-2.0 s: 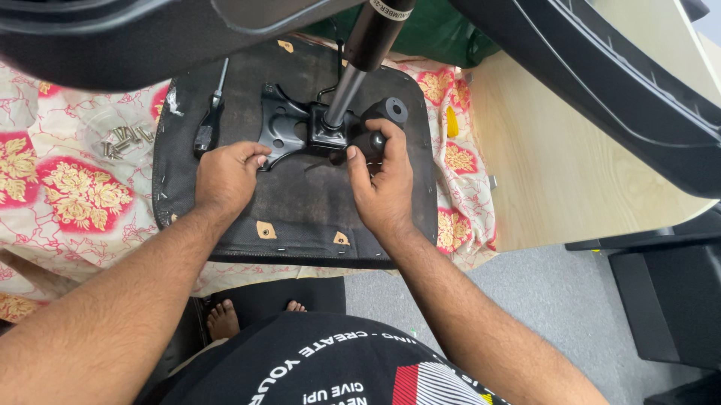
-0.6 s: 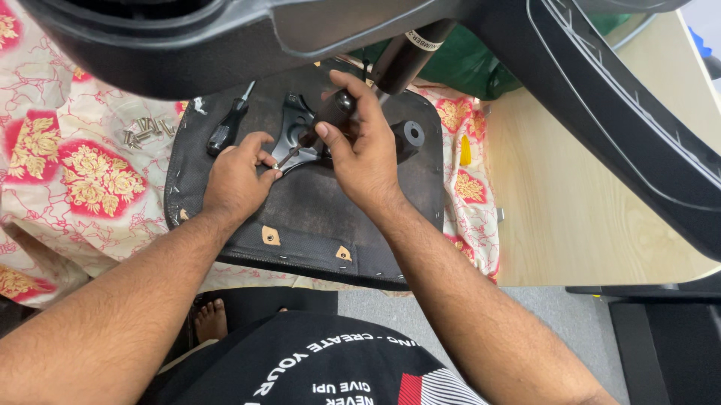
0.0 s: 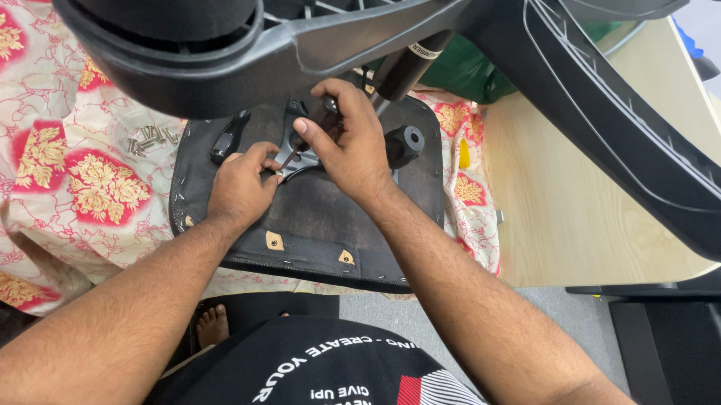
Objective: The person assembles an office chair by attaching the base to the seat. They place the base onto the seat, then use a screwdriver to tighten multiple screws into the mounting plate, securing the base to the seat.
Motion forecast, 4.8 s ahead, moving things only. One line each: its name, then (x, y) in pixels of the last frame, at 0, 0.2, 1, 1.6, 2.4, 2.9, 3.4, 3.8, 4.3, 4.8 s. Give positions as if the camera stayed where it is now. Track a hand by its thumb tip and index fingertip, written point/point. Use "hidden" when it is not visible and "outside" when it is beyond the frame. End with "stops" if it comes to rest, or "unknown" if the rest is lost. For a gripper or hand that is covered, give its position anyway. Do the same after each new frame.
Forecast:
black-handled screwdriver with thin shaft: (311, 128) (303, 123) (300, 137) (288, 143) (292, 140) (291, 144) (286, 145) stops
left hand: (279, 179)/(277, 153) (278, 179)/(277, 153) (280, 183)/(281, 153) (284, 185)/(281, 161) (281, 184)/(282, 163) (281, 186)/(280, 164) (281, 186)/(281, 165) (282, 187)/(283, 167) (283, 188)/(284, 166) (282, 190)/(283, 173)
right hand: (300, 124)/(315, 86) (304, 118)/(302, 89) (311, 107)/(298, 92) (290, 112)/(282, 100) (301, 105)/(288, 99) (297, 106)/(281, 109) (296, 109)/(279, 112) (293, 114)/(277, 118) (297, 112)/(279, 120) (290, 118)/(273, 125)

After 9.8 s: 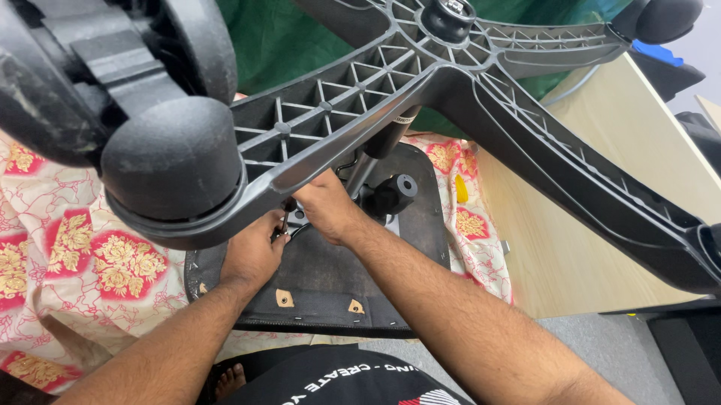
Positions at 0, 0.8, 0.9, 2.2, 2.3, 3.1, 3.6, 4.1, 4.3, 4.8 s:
black-handled screwdriver with thin shaft: (290, 205) (287, 203) (289, 203) (288, 204) (290, 202) (290, 202) (291, 200) (291, 201) (295, 199) (300, 192)
right hand: (285, 182)/(275, 185) (283, 181)/(275, 182) (283, 181)/(275, 182) (280, 183)/(274, 187) (285, 177)/(274, 184) (281, 180)/(275, 184) (286, 176)/(278, 179) (288, 185)/(283, 185) (294, 181)/(293, 182) (300, 176)/(300, 170)

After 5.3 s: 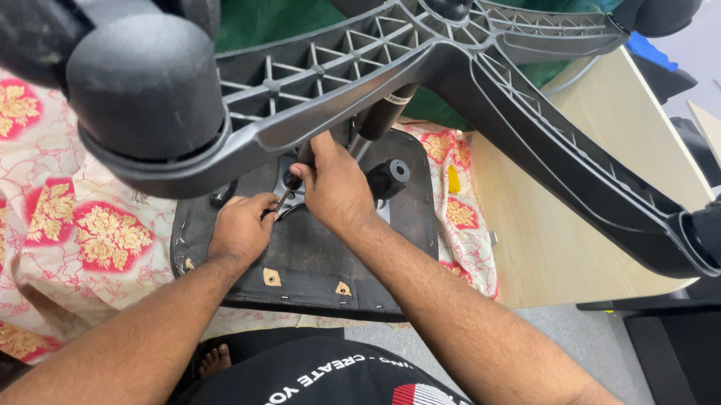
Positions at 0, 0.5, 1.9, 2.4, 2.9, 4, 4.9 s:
black-handled screwdriver with thin shaft: (296, 174) (339, 187) (328, 226) (326, 224) (326, 222) (405, 242) (451, 234)
small silver screw: hidden hidden hidden hidden (148, 153) (332, 238) (388, 216)
left hand: (275, 216)/(276, 202) (248, 214)/(253, 201) (141, 180)/(137, 174) (148, 175)/(150, 169) (151, 158)/(147, 154) (334, 241)/(338, 232) (387, 217)/(386, 217)
right hand: (297, 167)/(310, 144) (349, 182)/(366, 163) (342, 241)/(355, 227) (341, 240)/(355, 227) (340, 241)/(354, 226) (422, 249)/(446, 234) (456, 239)/(483, 220)

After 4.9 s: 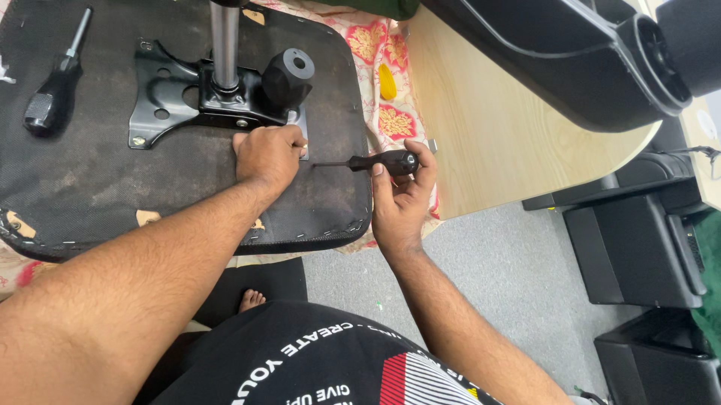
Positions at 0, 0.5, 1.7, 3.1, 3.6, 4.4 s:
black-handled screwdriver with thin shaft: (372, 163) (348, 166) (382, 153) (381, 156) (381, 134) (334, 102)
right hand: (378, 169)/(408, 142) (346, 176)/(370, 153) (385, 152)/(414, 134) (384, 155)/(414, 137) (378, 133)/(419, 107) (323, 105)/(338, 54)

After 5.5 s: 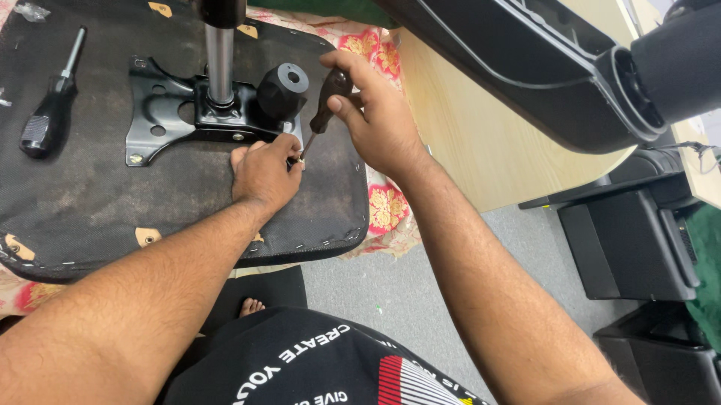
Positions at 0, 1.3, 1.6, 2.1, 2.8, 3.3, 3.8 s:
right hand: (326, 103)/(327, 57) (344, 83)/(330, 66) (335, 82)/(336, 71) (323, 87)/(334, 72) (346, 93)/(337, 73) (347, 92)/(340, 73) (339, 94)/(334, 76)

